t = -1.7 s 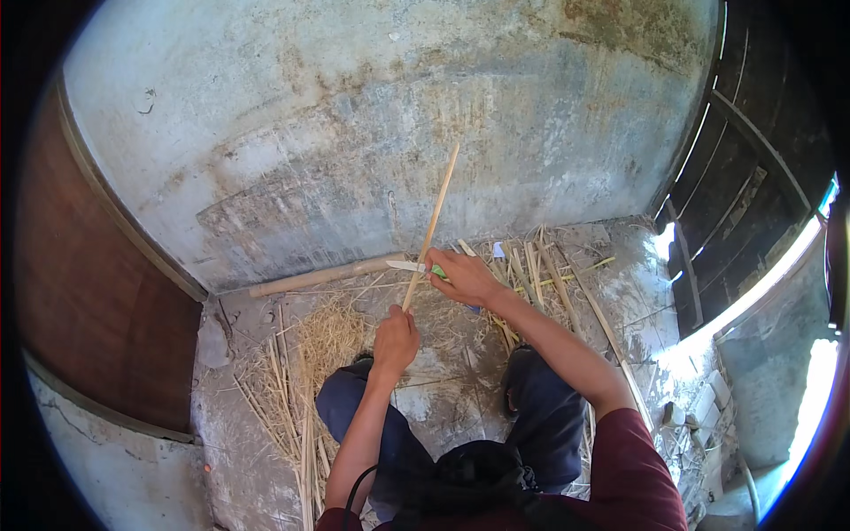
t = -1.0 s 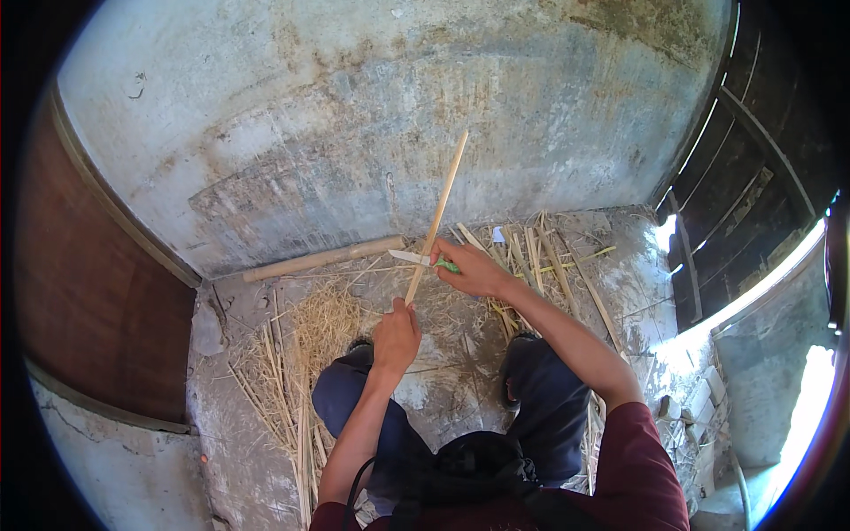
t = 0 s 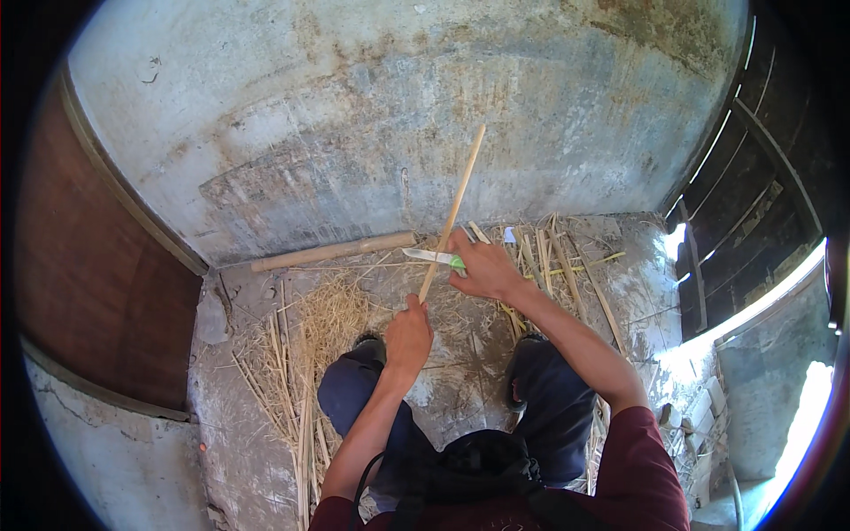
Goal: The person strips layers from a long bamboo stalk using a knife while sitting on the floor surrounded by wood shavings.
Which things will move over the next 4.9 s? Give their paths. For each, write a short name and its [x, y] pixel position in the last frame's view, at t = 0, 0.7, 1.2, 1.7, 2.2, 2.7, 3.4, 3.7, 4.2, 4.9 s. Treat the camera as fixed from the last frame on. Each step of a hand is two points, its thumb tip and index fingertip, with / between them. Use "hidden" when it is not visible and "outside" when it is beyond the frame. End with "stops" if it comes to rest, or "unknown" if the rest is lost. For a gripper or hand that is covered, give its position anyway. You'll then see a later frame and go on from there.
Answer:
long thin bamboo strip: [446, 232] [455, 237] [460, 248] [465, 241] [454, 242] [455, 236] [458, 237] [463, 240] [463, 234] [459, 243]
green-handled knife: [444, 259] [456, 261] [482, 238] [495, 236] [461, 249] [458, 259] [477, 233] [485, 236] [482, 233] [499, 202]
left hand: [425, 306]/[415, 308] [432, 306]/[424, 307] [436, 311]/[428, 312] [438, 306]/[432, 315] [433, 307]/[426, 312] [430, 311]/[422, 313] [429, 314]/[422, 312] [432, 318]/[425, 318] [432, 317]/[423, 317] [419, 334]/[410, 331]
right hand: [457, 269]/[459, 259] [468, 267]/[472, 266] [491, 238]/[495, 240] [504, 242]/[503, 242] [473, 258]/[475, 258] [469, 265]/[471, 265] [485, 240]/[490, 239] [493, 242]/[494, 241] [491, 240]/[492, 239] [502, 215]/[501, 211]

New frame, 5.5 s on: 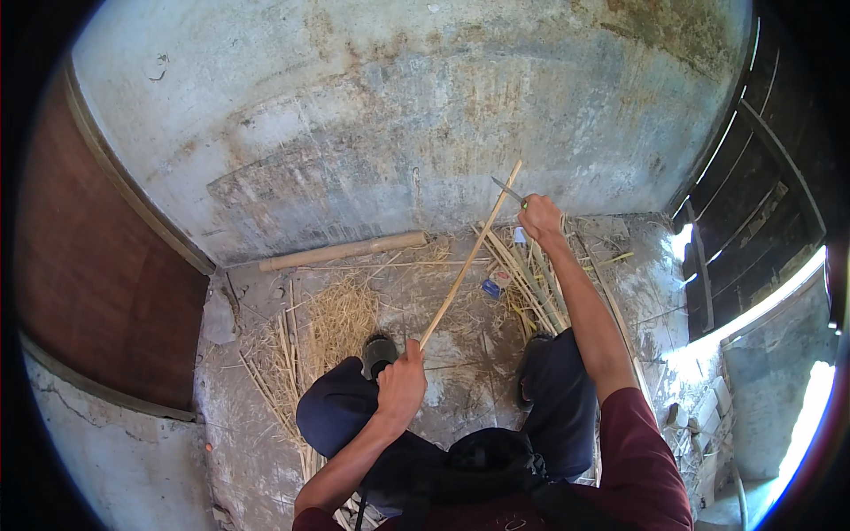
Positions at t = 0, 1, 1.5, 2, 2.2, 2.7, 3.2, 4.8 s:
long thin bamboo strip: [469, 260] [477, 284] [480, 280] [492, 287] [478, 274] [475, 267] [459, 213] [456, 218]
green-handled knife: [521, 200] [549, 207] [567, 221] [548, 228] [567, 216] [552, 196] [484, 230] [460, 239]
left hand: [421, 356]/[413, 356] [420, 379]/[413, 375] [427, 365]/[419, 364] [445, 360]/[436, 361] [435, 349]/[425, 349] [436, 338]/[426, 348] [423, 281]/[430, 305] [438, 291]/[431, 307]
right hand: [527, 211]/[527, 208] [552, 210]/[557, 210] [565, 225]/[567, 232] [546, 221]/[536, 230] [570, 210]/[555, 217] [552, 209]/[546, 203] [493, 241]/[492, 223] [469, 248]/[470, 248]

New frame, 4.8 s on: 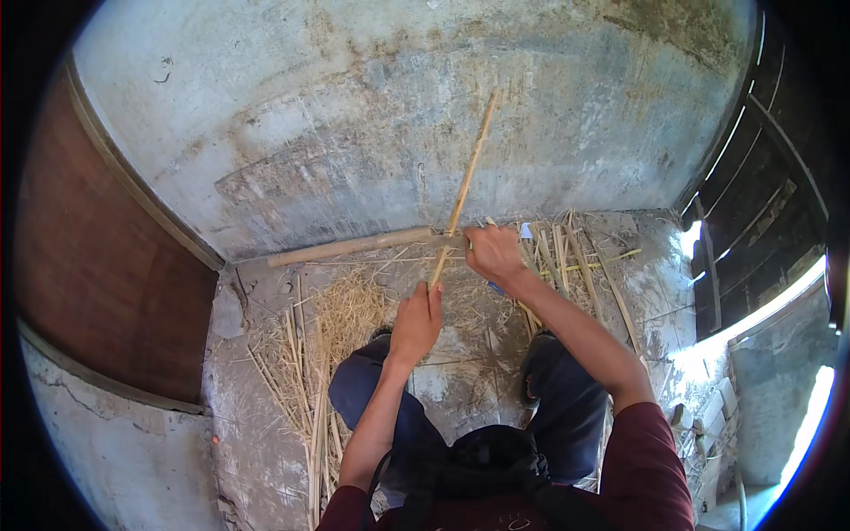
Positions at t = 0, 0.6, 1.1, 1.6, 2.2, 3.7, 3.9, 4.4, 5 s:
long thin bamboo strip: [457, 212] [461, 215] [455, 214] [467, 229] [474, 234] [444, 260] [443, 251] [450, 243] [445, 243]
green-handled knife: [462, 234] [459, 248] [456, 242] [498, 207] [495, 210] [528, 261] [544, 234] [535, 199] [461, 259]
left hand: [438, 286]/[432, 302] [438, 295]/[432, 310] [436, 295]/[429, 309] [442, 311]/[435, 323] [444, 324]/[432, 333] [408, 353]/[404, 367] [412, 326]/[418, 347] [424, 312]/[433, 333] [424, 311]/[426, 330]
right hand: [471, 242]/[472, 243] [471, 256]/[472, 256] [468, 251]/[469, 252] [505, 222]/[506, 221] [507, 214]/[506, 214] [538, 278]/[534, 284] [539, 240]/[542, 239] [526, 198]/[528, 203] [467, 274]/[471, 260]

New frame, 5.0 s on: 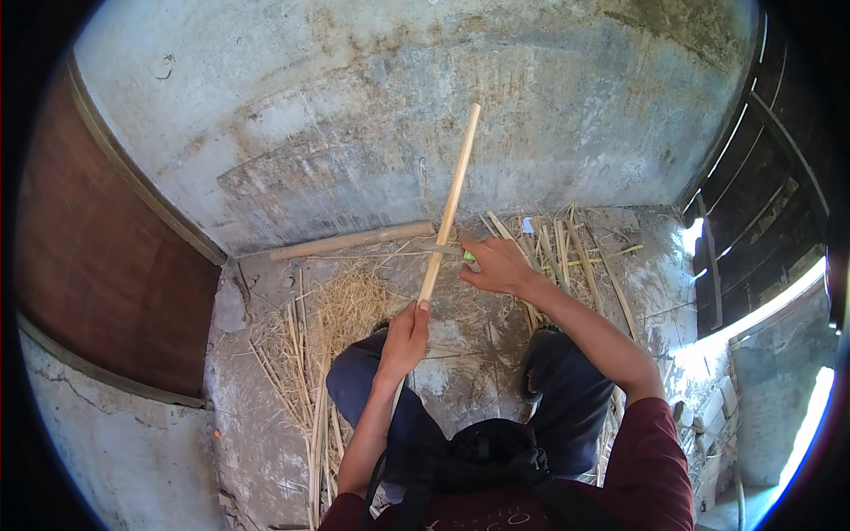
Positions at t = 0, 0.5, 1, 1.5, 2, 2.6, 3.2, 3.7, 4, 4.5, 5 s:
long thin bamboo strip: [444, 236] [440, 234] [443, 233] [438, 228] [435, 225] [434, 232] [465, 248] [473, 241] [473, 242] [473, 240] [480, 237]
green-handled knife: [460, 252] [451, 262] [446, 261] [443, 249] [441, 253] [438, 258] [477, 259] [473, 264] [478, 264] [476, 266] [484, 266]
left hand: [422, 304]/[424, 323] [424, 303]/[422, 317] [427, 306]/[424, 315] [424, 300]/[424, 310] [423, 299]/[422, 308] [425, 300]/[423, 311] [452, 281]/[453, 307] [459, 270]/[463, 295] [459, 269]/[463, 293] [458, 269]/[461, 292] [467, 265]/[468, 289]
right hand: [465, 267]/[469, 254] [464, 265]/[465, 264] [463, 260]/[460, 256] [459, 245]/[459, 244] [455, 250]/[456, 249] [454, 256]/[457, 258] [487, 270]/[489, 246] [484, 276]/[485, 258] [488, 278]/[488, 259] stops

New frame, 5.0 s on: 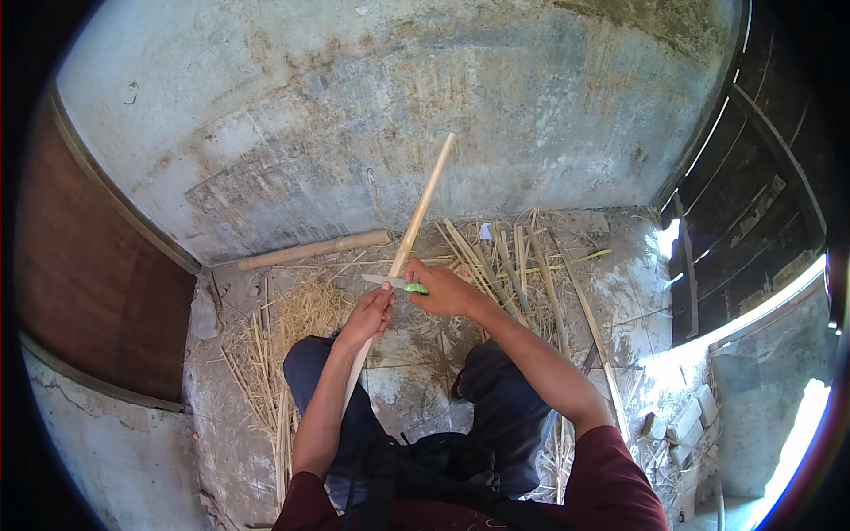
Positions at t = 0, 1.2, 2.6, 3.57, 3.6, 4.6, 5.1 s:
long thin bamboo strip: [402, 254] [407, 239] [365, 274] [369, 260] [370, 260] [353, 251] [355, 251]
green-handled knife: [402, 284] [414, 263] [486, 198] [376, 288] [377, 288] [366, 263] [370, 261]
left hand: [387, 282]/[392, 305] [391, 299]/[389, 310] [353, 340]/[350, 343] [357, 326]/[362, 334] [358, 326]/[362, 334] [349, 309]/[353, 321] [350, 308]/[353, 319]
right hand: [411, 296]/[412, 277] [425, 271]/[425, 258] [479, 212]/[483, 213] [392, 294]/[396, 289] [392, 293]/[396, 289] [380, 264]/[385, 265] [383, 261]/[387, 260]

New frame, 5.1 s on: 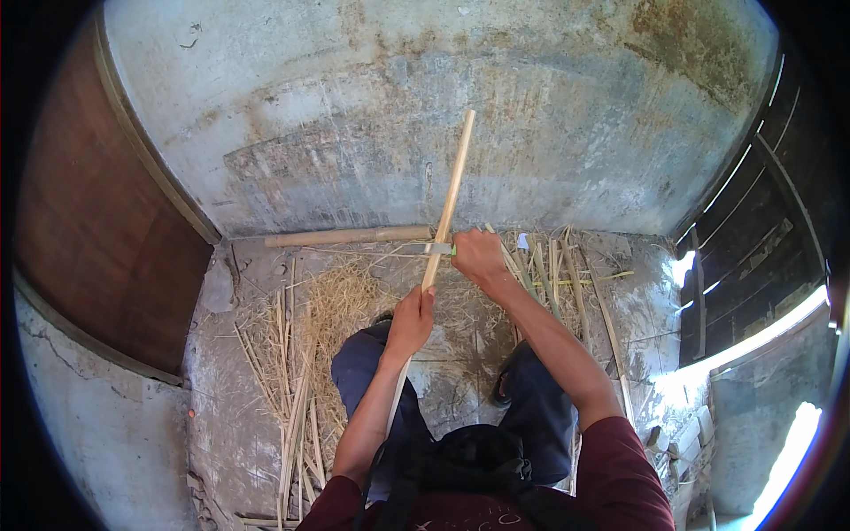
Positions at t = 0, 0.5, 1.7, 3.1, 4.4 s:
long thin bamboo strip: [441, 235] [449, 233] [443, 264] [459, 238] [452, 241]
green-handled knife: [446, 248] [460, 241] [491, 228] [461, 262] [455, 265]
left hand: [430, 290]/[427, 302] [428, 294]/[424, 306] [437, 293]/[428, 302] [450, 290]/[444, 305] [448, 297]/[438, 306]
right hand: [461, 250]/[463, 250] [474, 244]/[479, 241] [495, 241]/[506, 222] [476, 266]/[475, 263] [469, 270]/[472, 269]

